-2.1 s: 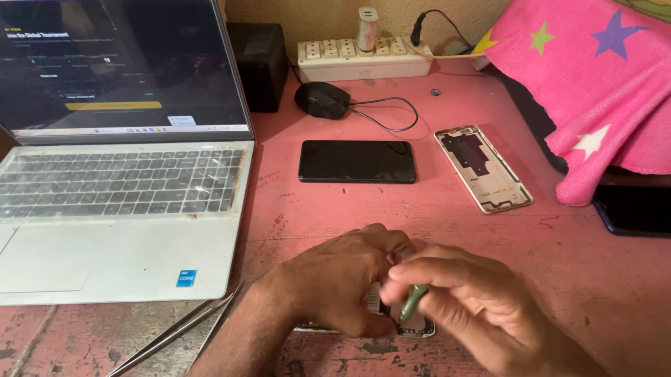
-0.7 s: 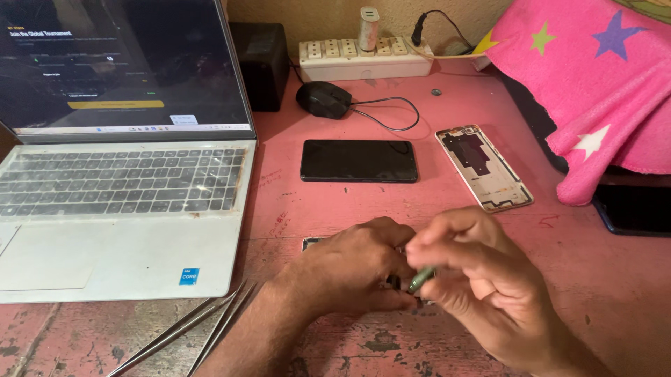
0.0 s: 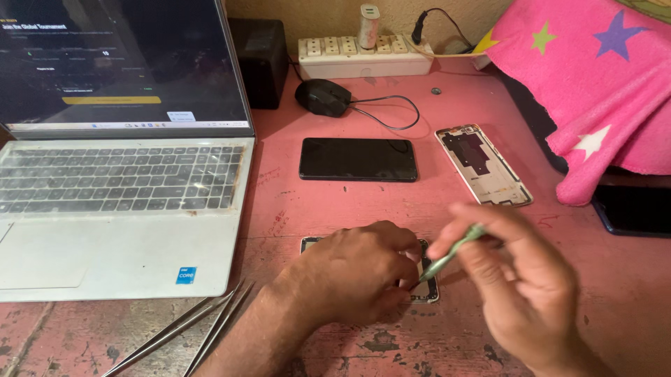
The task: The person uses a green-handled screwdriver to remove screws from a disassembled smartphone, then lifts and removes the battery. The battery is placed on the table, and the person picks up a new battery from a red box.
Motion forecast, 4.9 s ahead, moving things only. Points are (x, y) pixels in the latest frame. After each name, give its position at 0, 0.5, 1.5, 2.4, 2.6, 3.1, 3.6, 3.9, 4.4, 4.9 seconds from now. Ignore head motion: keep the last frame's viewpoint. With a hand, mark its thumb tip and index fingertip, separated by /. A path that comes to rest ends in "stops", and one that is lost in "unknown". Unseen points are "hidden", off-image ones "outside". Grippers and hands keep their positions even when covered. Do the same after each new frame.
green-handled screwdriver: (446, 258) (470, 239) (471, 239) (472, 239) (472, 240) (471, 241) (471, 239) (470, 248) (466, 250) (464, 250)
yellow-edged phone battery: hidden (347, 257) (355, 261) (356, 259) (358, 259) (359, 262) (360, 262) (365, 268) (374, 280) (353, 257)
left hand: (403, 301)/(401, 293) (400, 313)/(396, 289) (407, 293)/(394, 284) (392, 310)/(395, 297) (392, 308)/(394, 301) (402, 294)/(396, 287) (412, 318)/(403, 283) (404, 277)/(396, 267) (408, 235)/(398, 228) (427, 305)/(445, 290)
right hand: (466, 253)/(459, 211) (495, 225)/(493, 189) (488, 227)/(487, 192) (487, 229)/(486, 193) (486, 230)/(484, 194) (484, 230)/(482, 193) (481, 231)/(479, 194) (478, 231)/(476, 193) (468, 234)/(467, 197) (467, 236)/(465, 201)

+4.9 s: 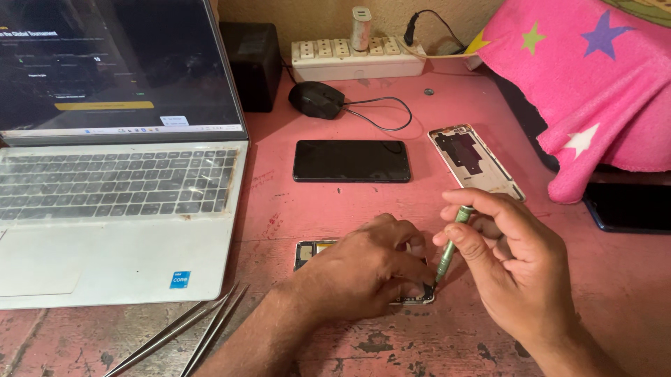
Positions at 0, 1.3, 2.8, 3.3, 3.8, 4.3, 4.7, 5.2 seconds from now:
green-handled screwdriver: (450, 248) (445, 268) (444, 286) (444, 277) (449, 270) (450, 263) (449, 278) (450, 274)
yellow-edged phone battery: (341, 258) (370, 277) (371, 278) (372, 278) (373, 279) (374, 278) (374, 277) (353, 269)
left hand: (415, 303)/(432, 289) (389, 322)/(412, 209) (400, 312)/(413, 216) (393, 301)/(415, 210) (401, 317)/(417, 204) (398, 314)/(405, 199) (402, 314)/(401, 203) (406, 307)/(392, 201)
right hand: (452, 234)/(450, 200) (460, 277)/(437, 252) (453, 287)/(444, 269) (459, 278)/(443, 262) (466, 270)/(449, 255) (465, 271)/(447, 244) (458, 267)/(449, 253) (465, 279)/(448, 261)

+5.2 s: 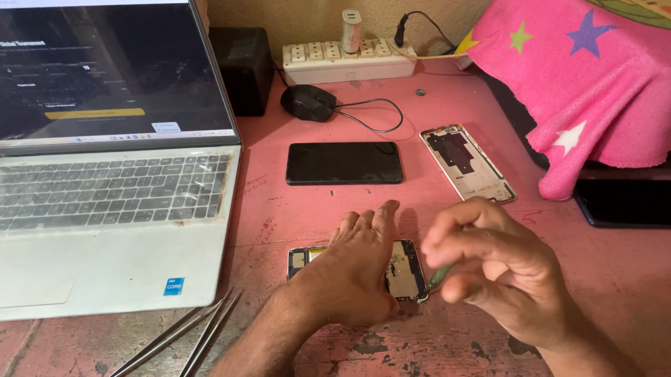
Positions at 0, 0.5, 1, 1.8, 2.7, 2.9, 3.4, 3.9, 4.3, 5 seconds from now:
green-handled screwdriver: (439, 274) (439, 267) (435, 261) hidden hidden hidden (465, 232) (469, 230) (459, 237) (480, 223)
opened white smartphone: (358, 273) (358, 272) (354, 274) (359, 269) (370, 271) (372, 271) (376, 271) (373, 273) (379, 272) (381, 286)
metal motherboard cover plate: (405, 269) (405, 269) (405, 269) (408, 248) (421, 248) (423, 249) (423, 253) (414, 249) (423, 249) (447, 239)
yellow-edged phone battery: (346, 271) (352, 272) (358, 274) (377, 273) hidden hidden (390, 271) (382, 271) (386, 269) (387, 283)
left hand: (399, 308)/(383, 203) (393, 310)/(379, 198) (376, 313)/(381, 199) (390, 300)/(392, 198) (403, 299)/(409, 197) (408, 307)/(411, 201) (402, 301)/(409, 212) (401, 303)/(401, 213) (402, 300)/(394, 196) (401, 322)/(415, 198)
right hand: (454, 279)/(437, 262) (450, 264)/(431, 246) (455, 255)/(428, 237) (406, 249)/(422, 209) (414, 260)/(426, 212) (412, 257)/(426, 217) (435, 232)/(429, 213) (430, 229)/(430, 208) (422, 237)/(419, 234) (454, 229)/(464, 207)

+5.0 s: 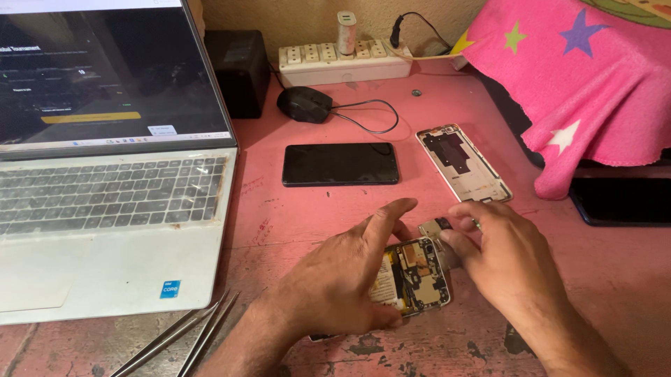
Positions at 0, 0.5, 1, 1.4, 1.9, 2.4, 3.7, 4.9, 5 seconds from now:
green-handled screwdriver: (475, 224) (485, 224) (480, 233) (474, 242) (451, 250) (448, 251) (479, 244) (441, 252) (441, 253)
opened white smartphone: (375, 287) (333, 238) (296, 202) (367, 243) (380, 223) (381, 226) (396, 244) (401, 260) (402, 260)
metal motherboard cover plate: (442, 241) (443, 244) (415, 241) (421, 245) stops
yellow-edged phone battery: (381, 285) (333, 251) (306, 205) (369, 251) (388, 240) (387, 242) (398, 260) (403, 272) (403, 272)
left hand: (395, 323)/(408, 200) (353, 216)/(344, 192) (275, 161)/(272, 153) (359, 198)/(350, 185) (380, 216)/(352, 177) (382, 222)/(354, 173) (406, 250)/(378, 156) (384, 268)/(394, 175) (384, 268)/(394, 174)
right hand: (449, 230)/(459, 209) (456, 216)/(459, 204) (412, 251)/(407, 213) (439, 223)/(428, 203) (419, 259)/(410, 254) (419, 260)/(410, 256) (436, 224)/(442, 207) (428, 244)/(436, 188) (429, 245)/(439, 188)

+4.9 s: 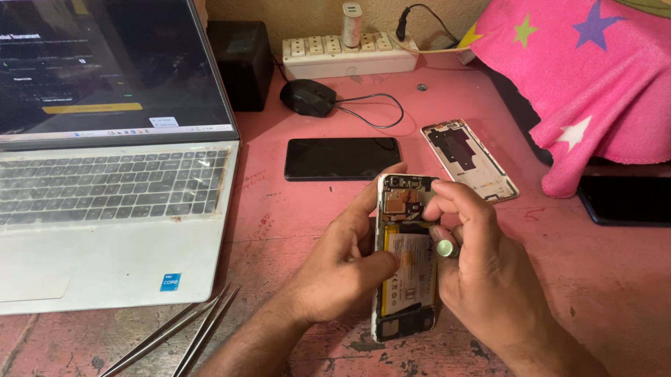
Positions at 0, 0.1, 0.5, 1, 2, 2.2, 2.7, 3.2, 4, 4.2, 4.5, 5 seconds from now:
green-handled screwdriver: (447, 249) (447, 251) (448, 250) (456, 243) (456, 256) (443, 266) (461, 295) (464, 297) (463, 299) (463, 299) (486, 228) (454, 219)
opened white smartphone: (406, 258) (406, 257) (407, 258) (408, 255) (384, 231) (369, 230) (361, 241) (369, 244) (378, 248) (373, 246) (356, 237) (366, 239)
yellow-edged phone battery: (407, 270) (407, 270) (410, 271) (409, 268) (390, 238) (372, 240) (366, 248) (375, 252) (382, 256) (377, 252) (360, 245) (370, 251)
left hand: (388, 266)/(399, 169) (387, 265)/(399, 168) (394, 267)/(405, 169) (396, 268)/(405, 163) (350, 201)/(361, 157) (314, 178)/(396, 177) (305, 185)/(386, 195) (312, 192)/(397, 210) (324, 195)/(405, 220) (315, 190)/(399, 211) (293, 179)/(383, 189) (299, 180)/(401, 189)
right hand: (433, 241)/(444, 183) (434, 242)/(447, 183) (430, 240)/(449, 185) (446, 234)/(454, 166) (418, 267)/(415, 194) (419, 274)/(404, 195) (399, 290)/(393, 277) (401, 289)/(423, 298) (408, 294)/(431, 306) (404, 297)/(420, 303) (472, 236)/(449, 198) (463, 222)/(449, 197)

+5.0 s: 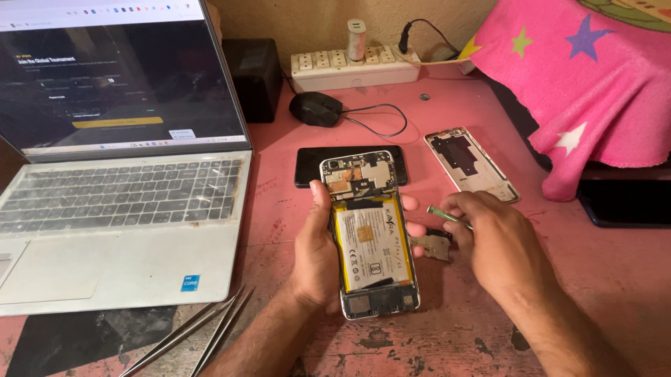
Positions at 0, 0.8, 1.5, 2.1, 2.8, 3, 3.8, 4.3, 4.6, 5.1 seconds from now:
green-handled screwdriver: (453, 218) (528, 204) (481, 194) (509, 198) (465, 209) (467, 209) (445, 229) stops
opened white smartphone: (369, 235) (393, 249) (388, 247) (392, 251) (386, 253) (385, 252) (373, 238) (390, 248) stops
yellow-edged phone battery: (373, 245) (393, 267) (389, 260) (392, 269) (388, 266) (387, 264) (377, 251) (395, 268) (397, 270) (403, 267)
left hand: (308, 180)/(401, 189) (344, 195)/(428, 199) (338, 191)/(424, 207) (347, 195)/(430, 205) (329, 190)/(423, 208) (331, 191)/(420, 199) (322, 188)/(407, 190) (351, 209)/(424, 214) (351, 209)/(427, 216) (354, 211)/(429, 220)
right hand: (462, 221)/(448, 198) (529, 201)/(564, 197) (489, 180)/(496, 174) (502, 189)/(533, 177) (473, 196)/(463, 200) (473, 197)/(464, 202) (414, 239)/(411, 219) (396, 265)/(413, 236) (392, 264)/(414, 237) (391, 262)/(411, 235)

